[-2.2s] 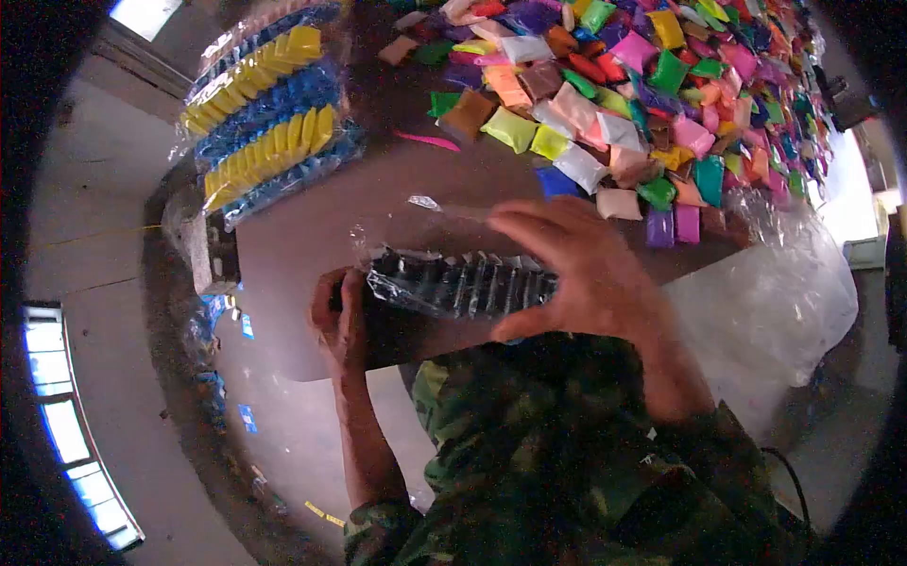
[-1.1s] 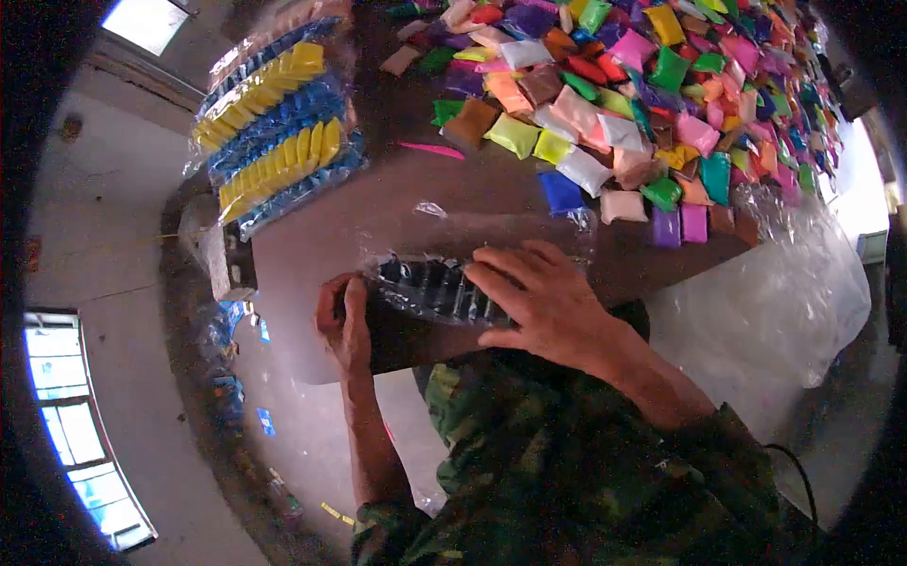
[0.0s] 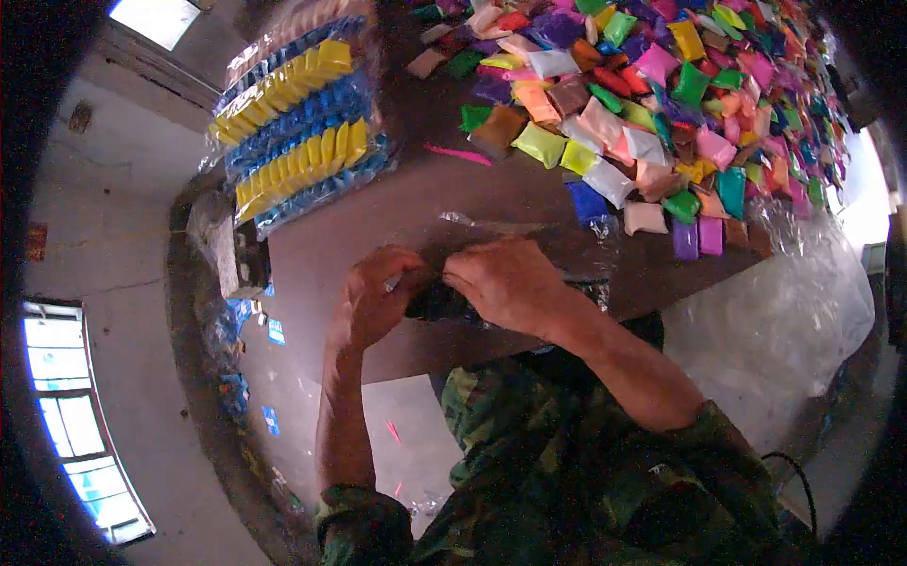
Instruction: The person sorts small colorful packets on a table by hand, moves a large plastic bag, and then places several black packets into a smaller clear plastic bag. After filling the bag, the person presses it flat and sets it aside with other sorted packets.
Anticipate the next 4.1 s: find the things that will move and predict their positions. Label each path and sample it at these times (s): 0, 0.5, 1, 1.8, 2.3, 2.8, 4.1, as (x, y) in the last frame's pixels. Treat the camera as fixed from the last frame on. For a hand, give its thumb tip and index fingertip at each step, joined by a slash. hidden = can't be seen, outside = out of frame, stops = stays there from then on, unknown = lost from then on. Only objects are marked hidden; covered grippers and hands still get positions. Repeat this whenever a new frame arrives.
clear plastic bag of black packets: (492, 297) (497, 302) (508, 302) (494, 302) (518, 298) (513, 299) (510, 305)
left hand: (416, 274)/(418, 264) (407, 280)/(413, 264) (409, 276)/(417, 262) (408, 282)/(411, 263) (492, 292)/(493, 273) (487, 285)/(486, 277) (484, 287)/(491, 274)
right hand: (452, 282)/(464, 279) (451, 285)/(467, 280) (583, 277)/(571, 257) (563, 348)/(565, 309) (552, 302)/(554, 275) (547, 294)/(545, 275) (520, 297)/(523, 290)

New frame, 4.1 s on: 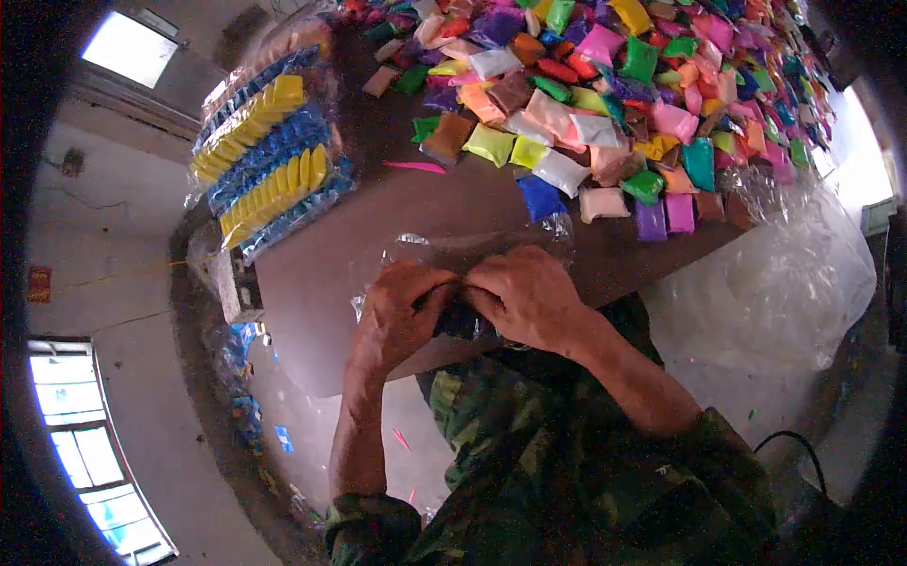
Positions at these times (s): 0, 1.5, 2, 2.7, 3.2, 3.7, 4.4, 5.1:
clear plastic bag of black packets: (466, 306) (453, 313) (456, 311) (446, 320) (440, 329) (450, 327) (476, 318) (470, 322)
left hand: (441, 291)/(445, 277) (392, 299)/(392, 285) (393, 250)/(388, 218) (378, 327)/(383, 318) (400, 360)/(392, 340) (411, 355)/(411, 324) (409, 352)/(416, 324) (400, 359)/(400, 333)
right hand: (475, 297)/(479, 290) (467, 294)/(474, 288) (472, 296)/(477, 284) (479, 295)/(483, 290) (482, 317)/(472, 306) (479, 315)/(469, 311) (533, 320)/(523, 313) (533, 340)/(519, 316)

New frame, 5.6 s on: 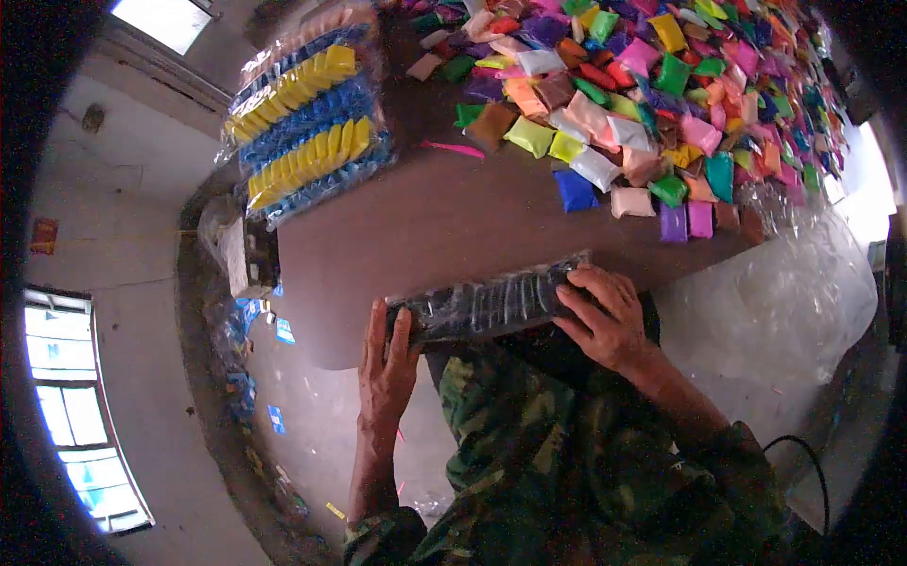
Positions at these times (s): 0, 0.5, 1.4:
clear plastic bag of black packets: (486, 306) (488, 308) (453, 280)
left hand: (415, 345)/(407, 315) (397, 348)/(380, 320) (367, 299)/(357, 282)
right hand: (559, 321)/(559, 292) (573, 308)/(578, 269) (545, 254)/(554, 211)

